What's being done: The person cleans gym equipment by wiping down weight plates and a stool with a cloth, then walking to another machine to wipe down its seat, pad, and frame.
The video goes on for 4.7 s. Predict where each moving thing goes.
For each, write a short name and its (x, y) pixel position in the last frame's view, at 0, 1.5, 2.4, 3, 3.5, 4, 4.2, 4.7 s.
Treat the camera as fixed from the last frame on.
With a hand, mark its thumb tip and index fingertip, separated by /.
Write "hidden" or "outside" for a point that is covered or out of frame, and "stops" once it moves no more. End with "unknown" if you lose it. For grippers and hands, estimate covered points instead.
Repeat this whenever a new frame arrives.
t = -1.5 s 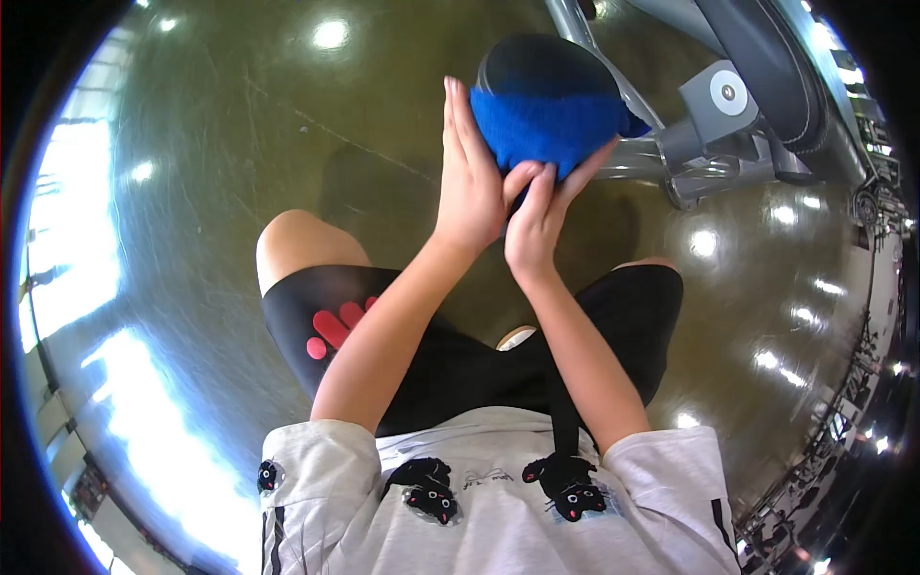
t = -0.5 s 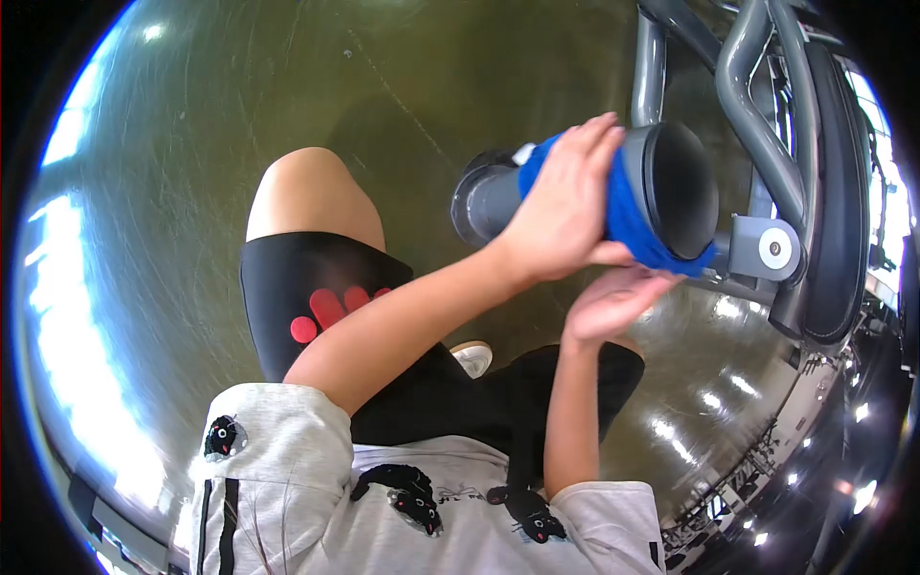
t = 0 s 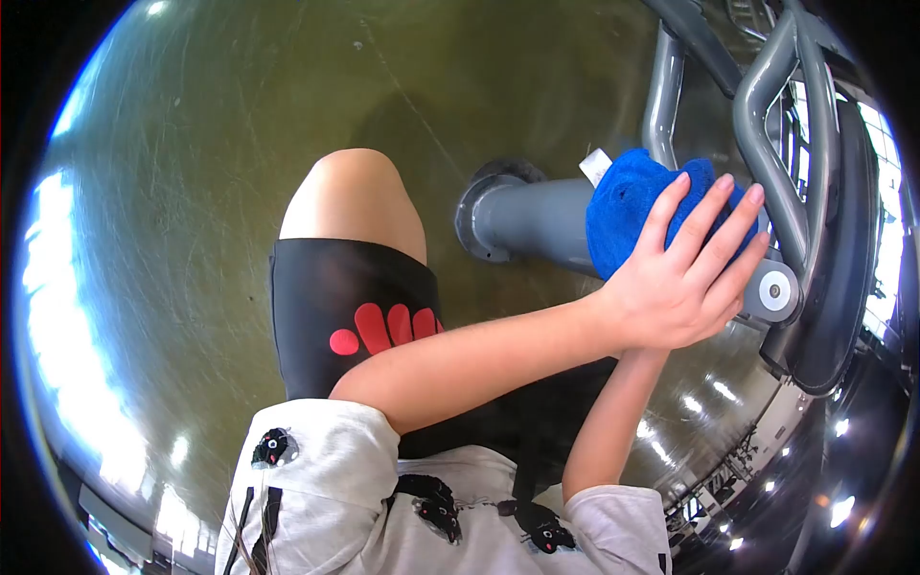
blue cloth: (632, 208) (549, 231) (574, 287) (621, 278) (663, 286) (666, 261) (657, 250) (626, 238)
left hand: (732, 283)/(756, 241) (522, 182)/(534, 176) (559, 260)/(544, 223) (596, 329)/(597, 302) (659, 312)/(660, 300) (657, 270)/(685, 245) (662, 266)/(681, 235) (631, 259)/(655, 233)
right hand: (724, 315)/(732, 266) (535, 245)/(592, 282) (617, 275)/(646, 249) (655, 225)/(644, 232) (645, 261)/(674, 277) (675, 284)/(658, 277) (659, 280)/(651, 250) (598, 239)/(598, 204)

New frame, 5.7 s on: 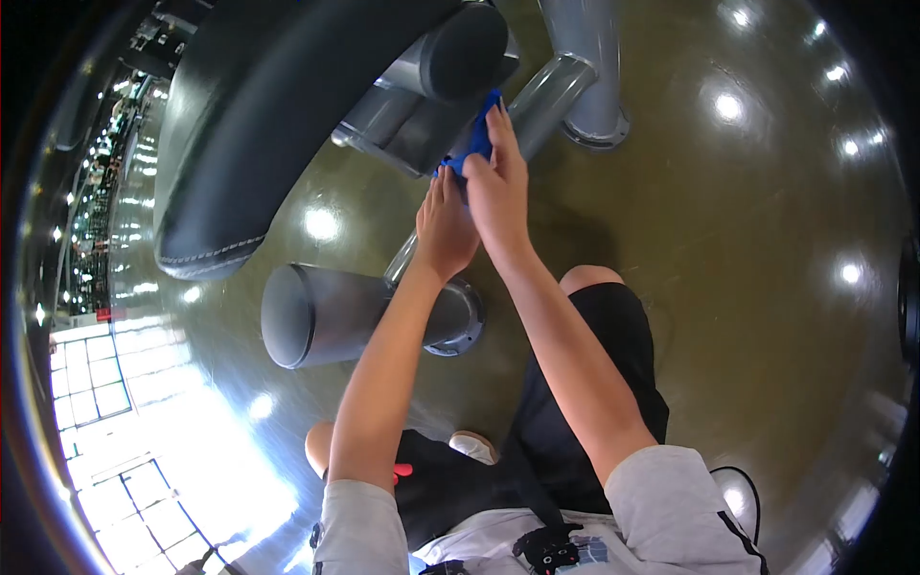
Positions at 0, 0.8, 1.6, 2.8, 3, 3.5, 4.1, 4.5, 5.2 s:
blue cloth: (474, 141) (497, 149) (460, 233) (412, 228) (425, 220) (431, 196) (466, 94) (436, 88) (423, 115)
left hand: (485, 212)/(451, 167) (461, 211)/(450, 200) (460, 295)/(439, 265) (362, 229)/(353, 224) (377, 217)/(367, 206) (365, 265)/(348, 248) (346, 174)/(287, 160) (361, 98)/(298, 79) (372, 161)/(351, 128)
right hand: (474, 159)/(489, 107) (523, 103)/(550, 87) (457, 195)/(474, 186) (514, 231)/(509, 215) (537, 228)/(541, 207) (507, 135)/(503, 123) (556, 27)/outside outside (537, 129)/(544, 127)

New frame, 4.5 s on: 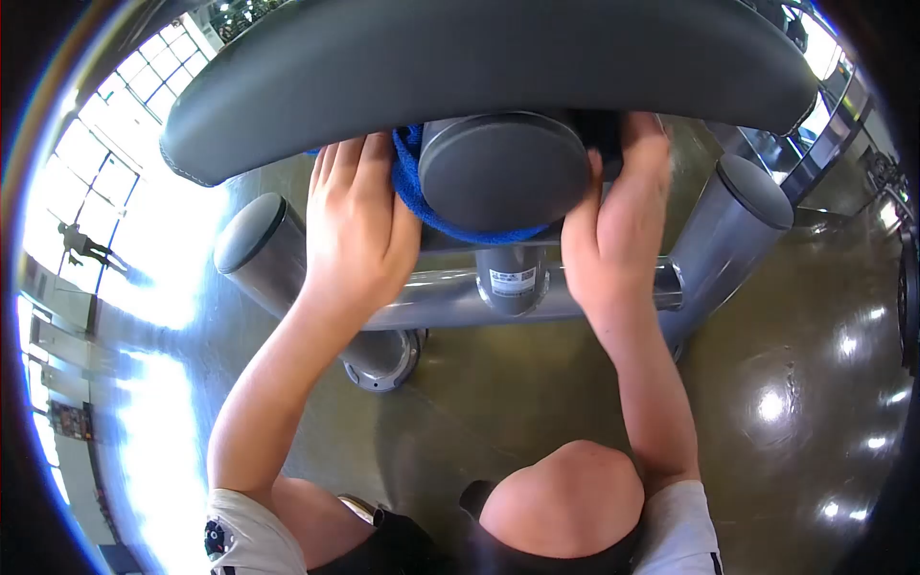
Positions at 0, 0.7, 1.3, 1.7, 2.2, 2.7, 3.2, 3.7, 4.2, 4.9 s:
blue cloth: (453, 230) (433, 237) (379, 227) (402, 238) (437, 223) (505, 182) (491, 151) (493, 184) (483, 147) (531, 318)
left hand: (393, 179)/(370, 113) (369, 233)/(375, 192) (381, 100)/(411, 100) (395, 147)/(378, 102) (369, 273)/(391, 168) (430, 256)/(388, 152) (425, 218)/(396, 126) (448, 335)/(451, 320) (474, 267)/(394, 194) (373, 516)/(351, 466)
right hand: (582, 157)/(625, 97) (519, 335)/(511, 345) (386, 306)/(360, 296) (431, 315)/(428, 305) (506, 358)/(538, 350) (765, 291)/(795, 246) (622, 200)/(610, 137) (607, 224)/(626, 166) (672, 235)/(675, 215) (720, 251)/(696, 194)

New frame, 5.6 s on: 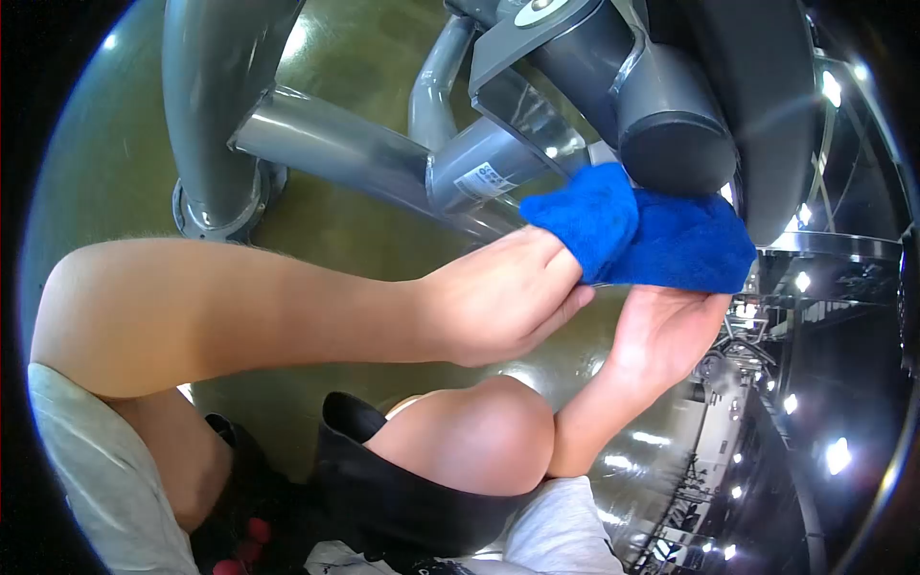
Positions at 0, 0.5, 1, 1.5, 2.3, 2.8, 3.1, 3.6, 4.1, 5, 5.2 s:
blue cloth: (640, 233) (614, 209) (546, 233) (491, 200) (487, 201) (457, 64) (498, 94) (478, 56) (475, 75) (502, 218) (522, 233)
left hand: (600, 291)/(602, 249) (598, 235)/(587, 182) (513, 234)/(502, 207) (515, 242)/(508, 197) (455, 200)/(454, 179) outside/(485, 12) (527, 23)/(530, 54) outside/(542, 33) (527, 36)/(525, 61) (504, 362)/(548, 337) (475, 303)/(496, 294)
right hand: (730, 276)/(727, 226) (719, 241)/(699, 181) (668, 262)/(661, 226) (523, 119)/(526, 86) (500, 167)/(578, 134) (443, 90)/(478, 99) (451, 148)/(506, 107) (419, 112)/(473, 86) (433, 124)/(474, 106) (510, 209)/(497, 205) (523, 213)/(513, 207)

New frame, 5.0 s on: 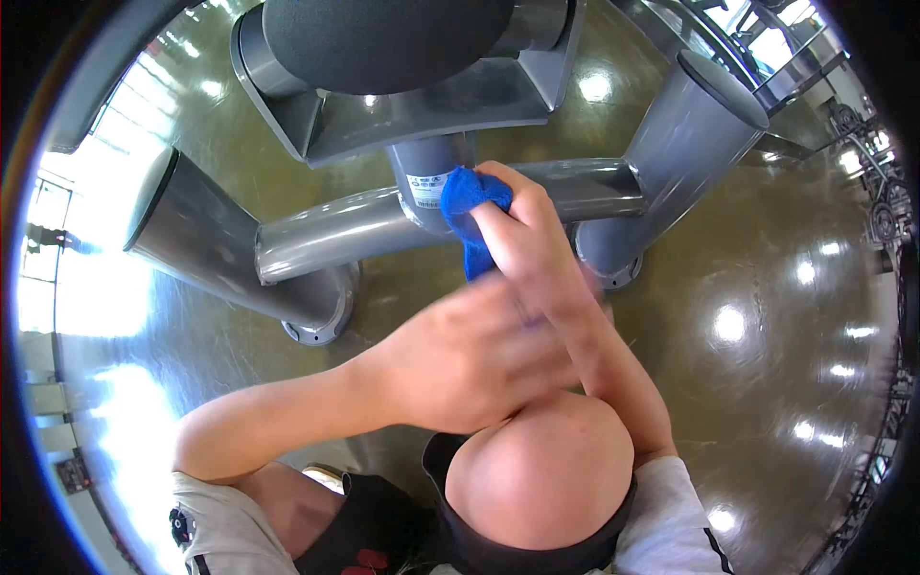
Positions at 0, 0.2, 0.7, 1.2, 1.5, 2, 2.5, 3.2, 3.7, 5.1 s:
blue cloth: (471, 208) (490, 214) (496, 219) (484, 325) (474, 261) (561, 231) (569, 214) (608, 188) (615, 180) (562, 76)
left hand: (530, 372)/(570, 324) (465, 320)/(478, 303) (482, 318)/(439, 292) (477, 331)/(472, 311) (490, 273)/(494, 248) (383, 251)/(403, 214) (422, 183)/(449, 148) (478, 190)/(460, 85) (490, 167)/(519, 86) (554, 152)/(515, 72)
right hand: (468, 197)/(462, 199) (488, 189)/(480, 188) (519, 190)/(513, 137) (733, 174)/(719, 136) (502, 331)/(484, 243) (708, 233)/(705, 210) (697, 251)/(740, 196) (734, 254)/(744, 207) (693, 213)/(709, 191) (594, 43)/(552, 21)

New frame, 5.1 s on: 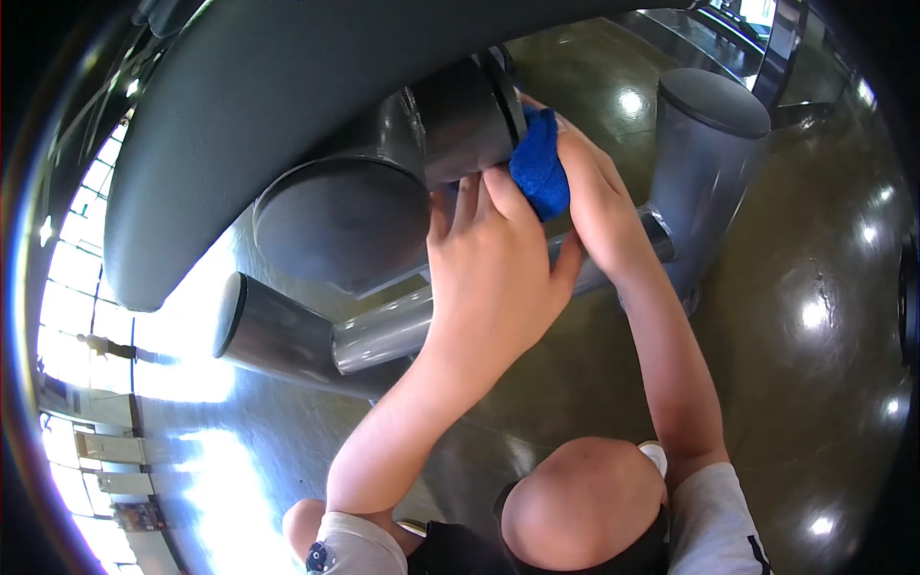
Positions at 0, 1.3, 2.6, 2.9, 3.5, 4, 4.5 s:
blue cloth: (539, 165) (535, 204) (571, 229) (575, 206) (545, 225) (509, 219) (506, 228)
left hand: (555, 239)/(496, 176) (532, 264)/(506, 190) (527, 284)/(496, 208) (535, 243)/(490, 203) (521, 307)/(500, 227) (466, 246)/(506, 220) (477, 257)/(510, 224)
right hand: (553, 124)/(516, 107) (539, 194)/(543, 156) (602, 215)/(593, 201) (596, 212)/(582, 188) (541, 255)/(575, 112) (468, 99)/(460, 83) (445, 145)/(451, 87)

